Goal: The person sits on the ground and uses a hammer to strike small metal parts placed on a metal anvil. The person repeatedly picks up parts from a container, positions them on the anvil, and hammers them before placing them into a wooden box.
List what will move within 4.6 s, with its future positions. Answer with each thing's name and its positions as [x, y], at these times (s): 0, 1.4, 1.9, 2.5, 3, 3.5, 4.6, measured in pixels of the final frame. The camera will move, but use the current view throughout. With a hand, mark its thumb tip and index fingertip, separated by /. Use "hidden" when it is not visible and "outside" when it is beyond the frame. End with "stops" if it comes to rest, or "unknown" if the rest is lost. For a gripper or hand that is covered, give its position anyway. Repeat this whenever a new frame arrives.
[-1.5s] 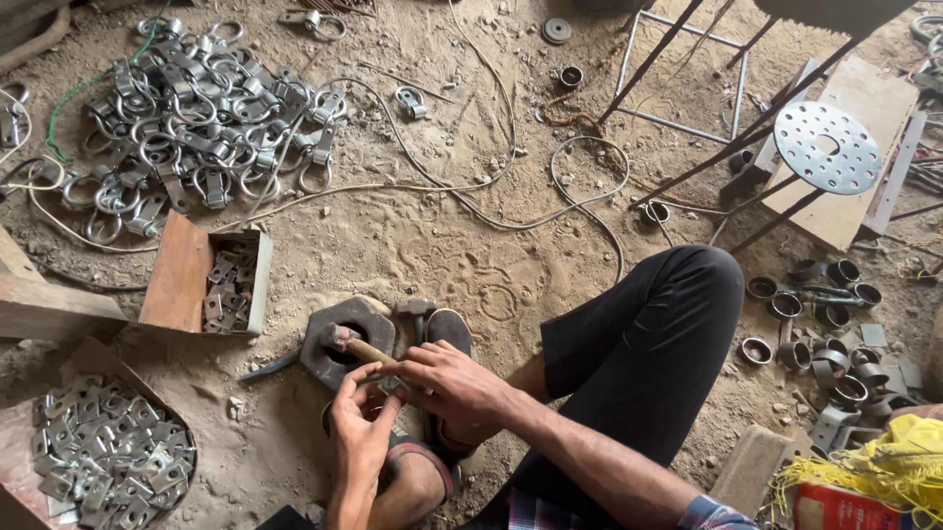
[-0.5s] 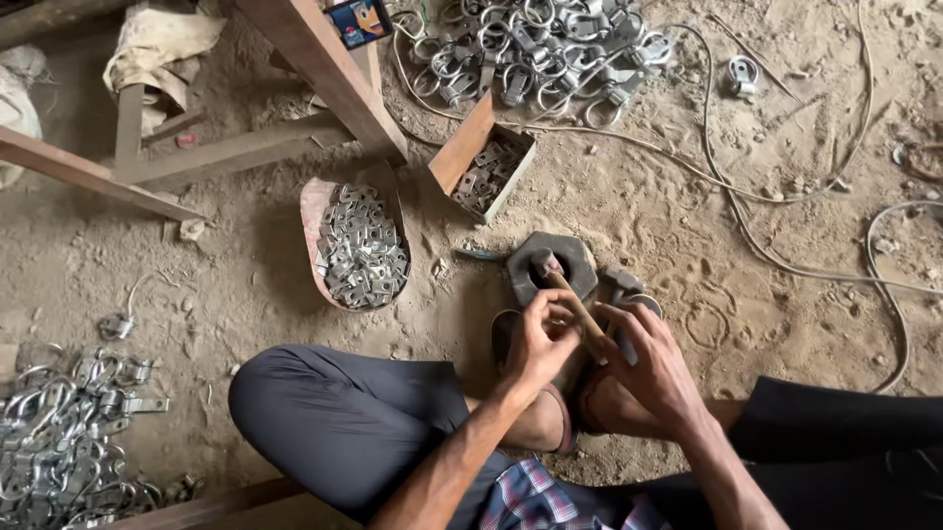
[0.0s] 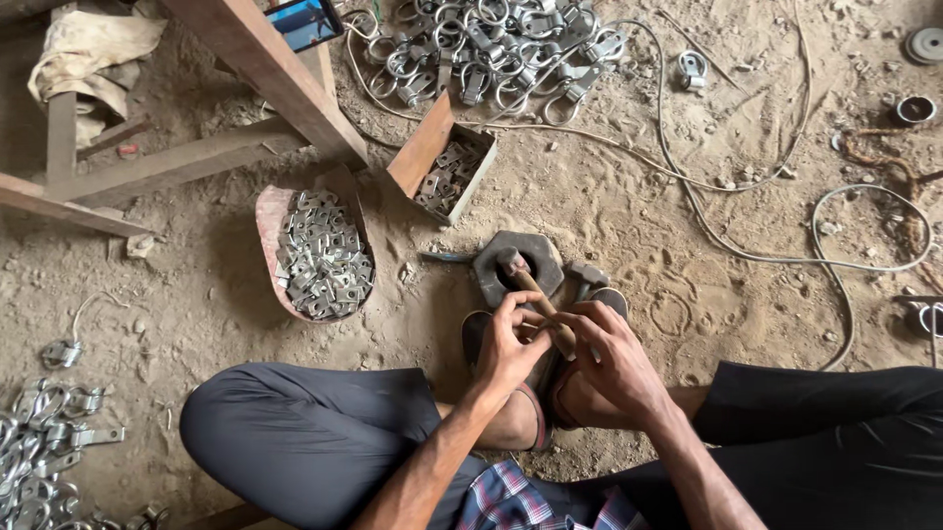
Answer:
small flat metal bracket: [541, 325] [547, 324] [544, 325] [540, 327] [539, 328] [543, 325] [571, 335]
left hand: [555, 331]/[540, 299] [558, 333]/[546, 299] [555, 332]/[543, 301] [553, 331]/[541, 305] [548, 333]/[533, 301] [548, 331]/[536, 299] [564, 343]/[559, 308]
right hand: [577, 345]/[556, 314] [563, 349]/[565, 313] [555, 353]/[563, 320] [547, 360]/[547, 314] [552, 353]/[559, 323] [556, 344]/[573, 315] [567, 363]/[568, 322]

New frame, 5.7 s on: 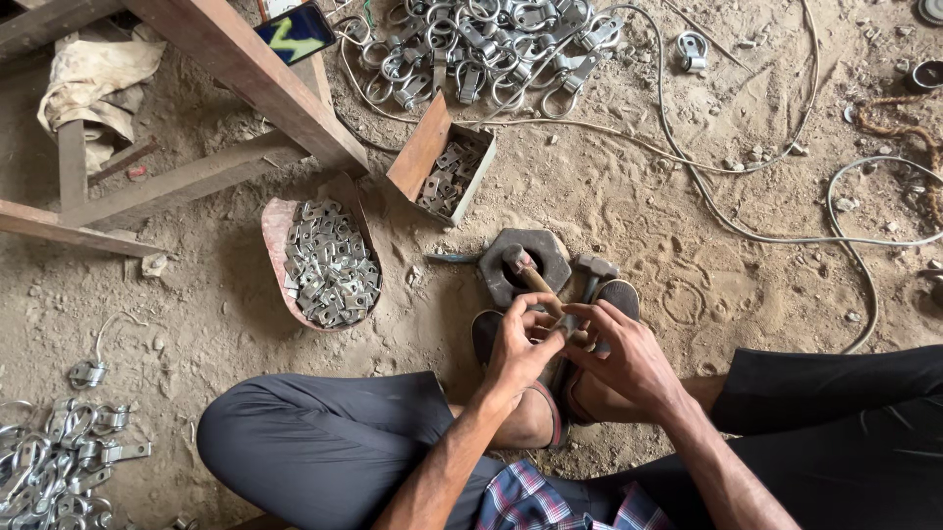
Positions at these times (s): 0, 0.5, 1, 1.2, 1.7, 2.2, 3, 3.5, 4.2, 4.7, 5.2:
small flat metal bracket: [563, 324] [560, 329] [542, 316] [548, 316] [554, 321] [541, 316] [541, 320] [542, 317] [541, 314] [552, 327] [538, 312]
left hand: [567, 331]/[554, 301] [562, 330]/[550, 301] [552, 327]/[537, 296] [555, 328]/[542, 298] [558, 333]/[547, 300] [548, 323]/[533, 293] [552, 328]/[540, 296] [552, 331]/[539, 297] [548, 322]/[532, 291] [564, 333]/[551, 302] [548, 323]/[533, 292]
right hand: [564, 353]/[567, 309] [562, 352]/[575, 319] [562, 346]/[557, 319] [564, 343]/[566, 313] [560, 347]/[554, 306] [558, 346]/[555, 314] [556, 349]/[554, 314] [564, 345]/[563, 331] [559, 344]/[557, 315] [559, 350]/[560, 311] [562, 339]/[560, 322]

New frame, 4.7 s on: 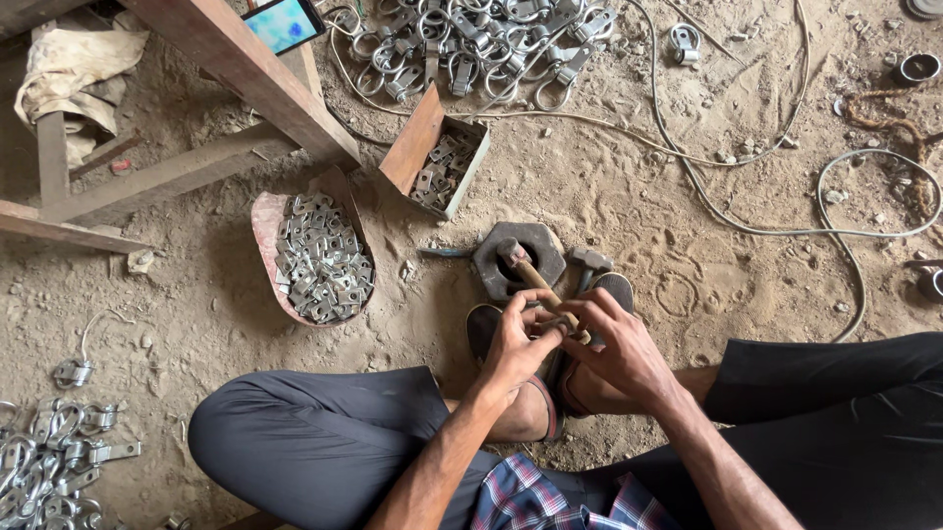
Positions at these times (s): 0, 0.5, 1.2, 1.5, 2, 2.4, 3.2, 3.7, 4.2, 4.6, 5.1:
small flat metal bracket: [553, 321] [539, 306] [560, 320] [560, 323] [555, 325] [555, 330] [556, 313] [543, 309] [555, 328] [536, 304] [564, 323]
left hand: [565, 327]/[551, 295] [548, 317]/[534, 286] [563, 332]/[553, 299] [562, 328]/[548, 297] [554, 325]/[542, 296] [565, 337]/[554, 301] [556, 326]/[541, 293] [544, 316]/[528, 287] [567, 336]/[556, 301] [546, 316]/[532, 286] [564, 327]/[546, 297]

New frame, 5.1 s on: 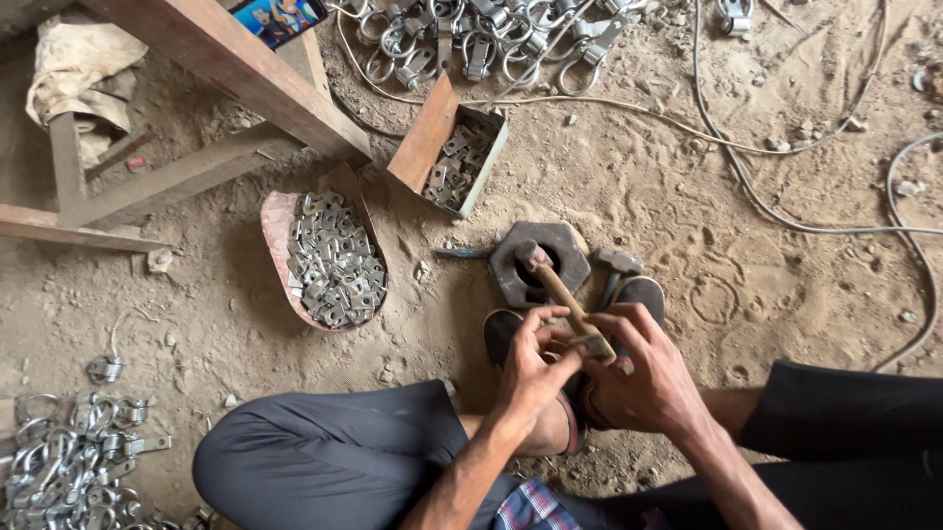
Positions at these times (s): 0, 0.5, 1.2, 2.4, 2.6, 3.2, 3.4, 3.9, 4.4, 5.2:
small flat metal bracket: [586, 344] [576, 329] [589, 351] [595, 346] [587, 342] [588, 354] [583, 352] [569, 330] [573, 334] [575, 325]
left hand: [587, 348]/[569, 313] [573, 335]/[559, 303] [595, 355]/[583, 317] [588, 350]/[574, 315] [581, 345]/[565, 311] [598, 365]/[591, 323] [594, 358]/[584, 318] [578, 342]/[576, 327] [579, 350]/[582, 338] [570, 331]/[571, 328]
right hand: [585, 365]/[593, 321] [597, 352]/[590, 334] [588, 377]/[579, 333] [588, 361]/[599, 312] [583, 369]/[584, 325] [591, 375]/[587, 341] [585, 374]/[583, 342] [592, 354]/[594, 334] [598, 350]/[580, 315] [606, 342]/[594, 318]

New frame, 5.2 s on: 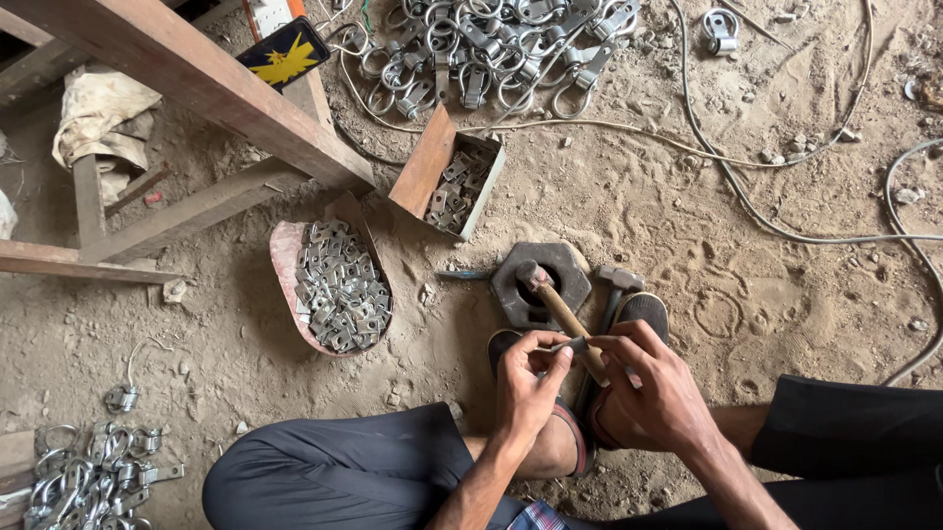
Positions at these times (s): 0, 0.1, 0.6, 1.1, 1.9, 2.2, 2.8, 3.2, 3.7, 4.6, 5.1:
small flat metal bracket: [575, 344] [579, 348] [571, 352] [585, 365] [561, 348] [566, 346] [572, 349] [575, 351] [583, 354] [578, 365] [580, 366]
left hand: [571, 351]/[571, 347] [574, 354]/[576, 349] [571, 353]/[577, 348] [588, 367]/[596, 360] [575, 355]/[579, 355] [574, 354]/[576, 344] [581, 358]/[587, 343] [579, 358]/[584, 349] [581, 360]/[586, 357] stops
right hand: [606, 361]/[593, 338] [606, 358]/[596, 338] [596, 370]/[595, 359] [591, 385]/[596, 342] [592, 369]/[582, 342] [594, 372]/[588, 356] [583, 377]/[575, 340] [594, 365]/[575, 337] [596, 362]/[581, 338] [577, 395]/[574, 343] [574, 401]/[574, 348]

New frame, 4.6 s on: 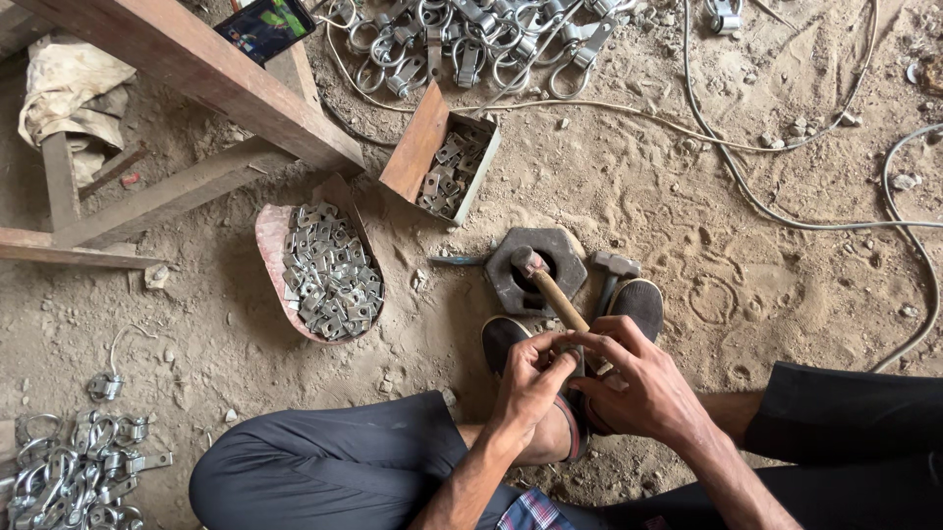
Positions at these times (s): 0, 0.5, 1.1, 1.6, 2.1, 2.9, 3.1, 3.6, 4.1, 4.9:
small flat metal bracket: [575, 358] [577, 359] [582, 360] [554, 339] [571, 340] [576, 344] [570, 344] [583, 358] [582, 357] [568, 346]
right hand: [574, 389]/[571, 336] [571, 395]/[571, 341] [572, 393]/[577, 341] [579, 375]/[580, 336] [596, 356]/[599, 332] [607, 357]/[583, 331] [589, 368]/[586, 346] [577, 382]/[577, 334] [575, 387]/[577, 335] [592, 364]/[594, 344]

